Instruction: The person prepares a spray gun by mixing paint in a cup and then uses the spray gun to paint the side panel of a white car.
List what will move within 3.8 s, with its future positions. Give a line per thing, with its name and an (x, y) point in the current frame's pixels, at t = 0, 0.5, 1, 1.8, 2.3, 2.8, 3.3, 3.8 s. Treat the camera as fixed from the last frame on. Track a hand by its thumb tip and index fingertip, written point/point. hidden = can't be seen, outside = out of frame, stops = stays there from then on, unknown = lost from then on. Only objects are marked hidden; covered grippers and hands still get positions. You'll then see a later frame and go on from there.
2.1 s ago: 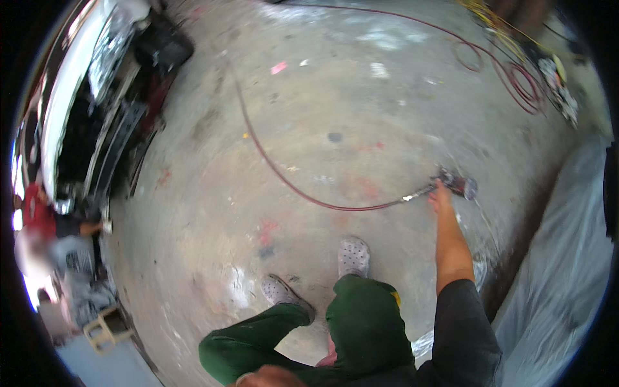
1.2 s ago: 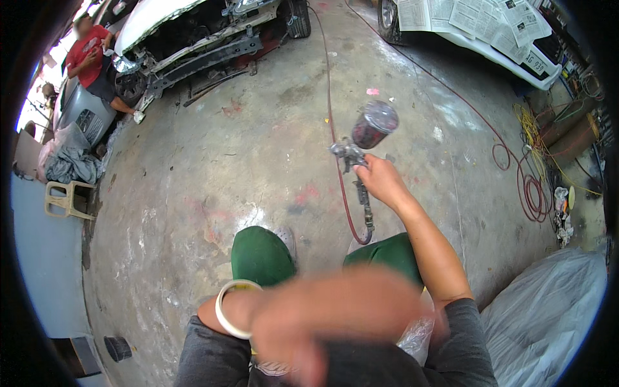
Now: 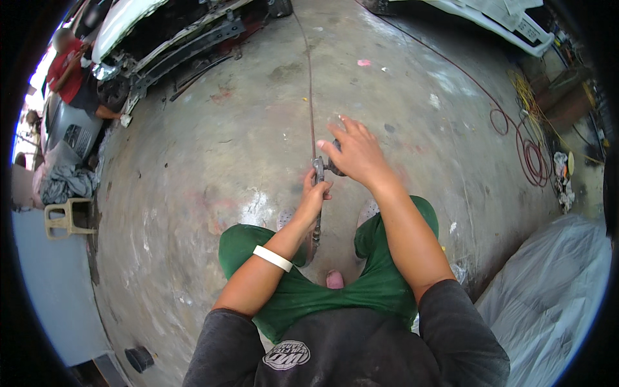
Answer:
metal spray gun with paint cup: (319, 170) (318, 172) (318, 171) (312, 170) (280, 146) (276, 131) (312, 4) outside
round paint cup lid: (338, 147) (335, 147) (380, 118) (331, 142) (243, 125) (240, 114) outside outside
red air hose: (311, 116) (313, 114) (315, 116) (312, 104) (324, 122) (331, 102) (435, 14) outside
left hand: (327, 181)/(315, 169) (322, 186)/(322, 171) (320, 190)/(315, 169) (320, 186)/(307, 170) (278, 151)/(287, 151) (273, 135)/(288, 139) (333, 10)/(346, 18) outside
right hand: (325, 145)/(334, 123) (323, 161)/(327, 141) (386, 100)/(367, 92) (318, 152)/(325, 133) (338, 154)/(341, 151) (331, 166)/(328, 175) (443, 79)/(426, 101) (432, 38)/(434, 37)

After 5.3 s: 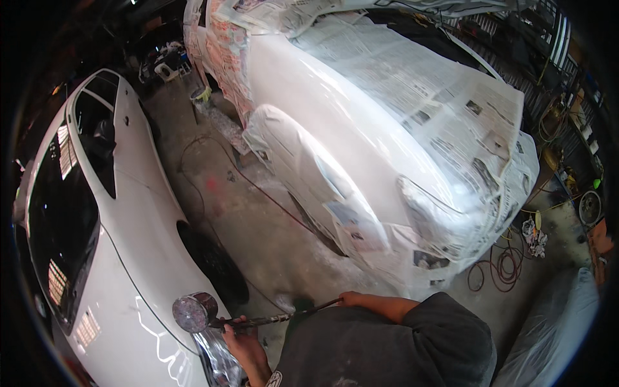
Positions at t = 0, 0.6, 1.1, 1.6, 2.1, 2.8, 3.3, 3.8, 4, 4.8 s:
metal spray gun with paint cup: (215, 321) (165, 224) (176, 173) (184, 155) (186, 152) (163, 137) (162, 122) (157, 109) (158, 104) (162, 77)
round paint cup lid: (190, 313) (150, 212) (161, 165) (176, 146) (183, 144) (156, 129) (155, 119) (153, 107) (155, 102) (165, 74)
red air hose: (314, 309) (246, 247) (240, 208) (300, 204) (298, 201) (207, 165) (192, 106) (183, 93) (179, 92) hidden
left hand: (225, 328)/(225, 318) (170, 227)/(176, 225) (177, 177)/(187, 179) (186, 160)/(194, 163) (188, 155)/(198, 162) (166, 136)/(172, 142) (163, 123)/(164, 124) (159, 107)/(161, 109) (160, 102)/(160, 105) (163, 73)/(163, 75)
right hand: (334, 304)/(338, 300) (282, 250)/(285, 247) (271, 223)/(276, 222) (277, 224)/(281, 224) (275, 225)/(278, 225) (223, 177)/(221, 178) (182, 131)/(182, 136) (176, 112)/(177, 117) (175, 110)/(175, 114) (163, 80)/(164, 79)

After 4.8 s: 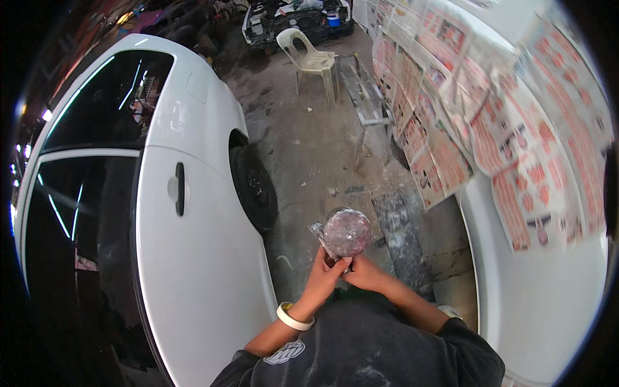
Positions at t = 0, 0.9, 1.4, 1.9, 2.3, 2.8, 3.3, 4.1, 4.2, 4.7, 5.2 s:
metal spray gun with paint cup: (335, 253) (336, 90) (339, 62) (330, 38) (318, 28) (321, 23) (330, 4) outside outside outside (412, 6)
round paint cup lid: (347, 232) (349, 77) (350, 54) (341, 30) (328, 20) (332, 16) (340, 2) outside outside outside (420, 8)
red air hose: hidden (337, 114) (332, 76) (314, 47) (303, 35) (306, 29) (322, 15) outside outside (378, 3) (394, 6)
paint-stained cream plastic chair: (311, 60) (311, 60) (311, 60) (309, 50) (291, 48) (260, 51) (268, 41) stops
left hand: (348, 257)/(339, 241) (284, 68)/(286, 70) (283, 48)/(281, 52) (292, 43)/(292, 47) (272, 45)/(268, 48) (236, 55)/(236, 60) (317, 17)/(321, 20) (348, 1)/(352, 3) outside/(354, 2) (371, 1)/(375, 3) (400, 9)/(401, 11)
right hand: (340, 272)/(339, 250) (328, 93)/(333, 97) (333, 64)/(337, 67) (323, 39)/(328, 43) (312, 29)/(316, 33) (315, 25)/(317, 26) (324, 4)/(329, 5) outside outside outside (409, 4)/(409, 7)

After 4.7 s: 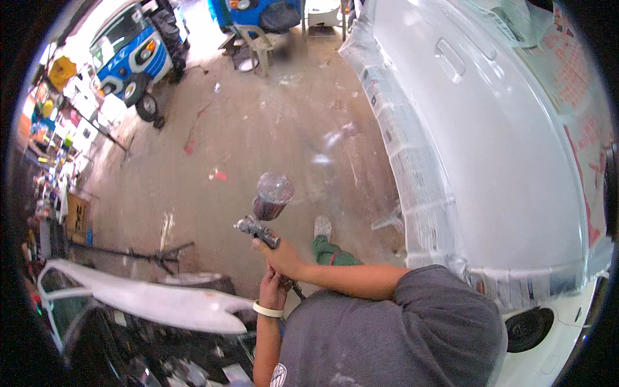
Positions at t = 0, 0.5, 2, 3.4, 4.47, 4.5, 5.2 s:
metal spray gun with paint cup: (260, 225) (298, 125) (316, 143) (257, 195) (54, 196) (45, 188) (286, 136)
round paint cup lid: (276, 187) (316, 106) (335, 136) (262, 227) hidden hidden (285, 133)
red air hose: (334, 257) (309, 189) (327, 174) (299, 211) (186, 154) (186, 150) (264, 137)
left hand: (280, 271)/(277, 257) (295, 170)/(301, 170) (298, 162)/(300, 163) (238, 187)/(237, 194) (259, 164)/(262, 173) (256, 160)/(261, 169) (263, 126)/(265, 132)
right hand: (257, 242)/(258, 235) (290, 129)/(292, 134) (307, 140)/(313, 149) (252, 182)/(255, 186) (60, 173)/(75, 207) (54, 168)/(66, 205) (275, 126)/(283, 143)

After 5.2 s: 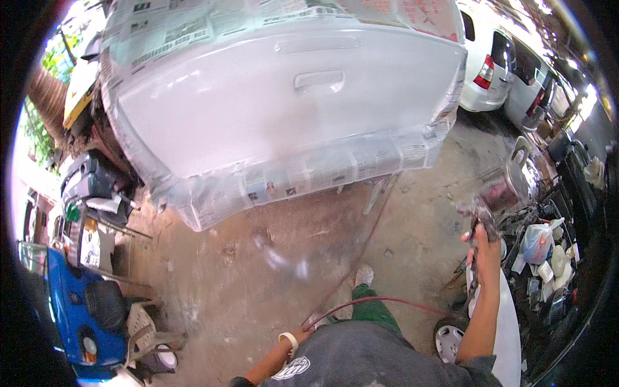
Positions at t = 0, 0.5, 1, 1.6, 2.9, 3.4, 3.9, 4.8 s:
metal spray gun with paint cup: (486, 210) (496, 84) (476, 54) (493, 59) (456, 113) (477, 94) (494, 58) (377, 22)
round paint cup lid: (519, 180) (513, 63) (490, 34) (506, 43) (480, 90) (497, 73) (508, 44) outside
red air hose: (385, 299) (434, 186) (444, 144) (448, 145) (458, 194) (465, 198) (466, 158) (370, 193)
left hand: (312, 329)/(312, 326) (337, 256)/(334, 255) (365, 225)/(361, 225) (374, 223)/(366, 222) (453, 170)/(452, 172) (434, 222)/(431, 215) (404, 222)/(397, 219) (299, 271)/(299, 267)
right hand: (482, 222)/(473, 223) (491, 89)/(486, 94) (475, 58)/(471, 64) (487, 59)/(489, 65) (457, 123)/(449, 129) (482, 100)/(469, 107) (489, 59)/(488, 64) (368, 29)/(374, 41)

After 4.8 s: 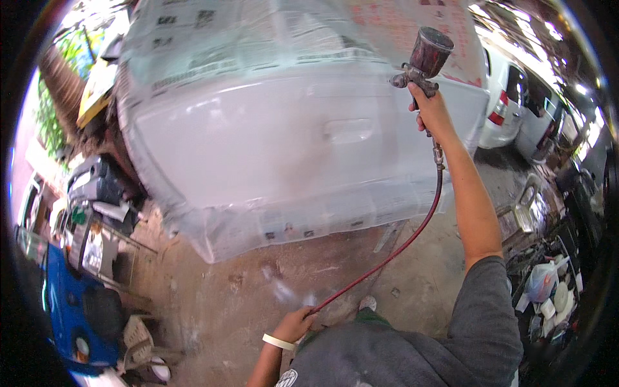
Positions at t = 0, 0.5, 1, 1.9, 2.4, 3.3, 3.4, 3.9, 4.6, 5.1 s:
metal spray gun with paint cup: (418, 75) (206, 81) (127, 119) (432, 87) (506, 113) (415, 107) (395, 108) (285, 101) (133, 150) (187, 100)
round paint cup lid: (436, 39) (196, 31) (113, 78) (444, 44) (521, 93) (440, 68) (423, 63) (297, 43) (119, 105) (179, 44)
red air hose: (395, 254) (283, 276) (241, 265) (428, 239) (472, 219) (382, 261) (365, 270) (291, 280) (228, 282) (254, 278)
left hand: (314, 316)/(314, 311) (271, 339)/(273, 334) (264, 343)/(266, 337) (350, 300)/(348, 295) (416, 272)/(412, 262) (300, 318)/(300, 313) (286, 324)/(287, 319) (255, 335)/(258, 330) (243, 342)/(247, 338) (254, 333)/(258, 328)
right hand: (409, 84)/(412, 95) (194, 99)/(217, 98) (120, 136)/(139, 129) (426, 95)/(428, 100) (499, 115)/(499, 123) (405, 119)/(406, 125) (383, 121)/(387, 126) (270, 118)/(289, 121) (130, 167)/(144, 155) (177, 117)/(196, 112)

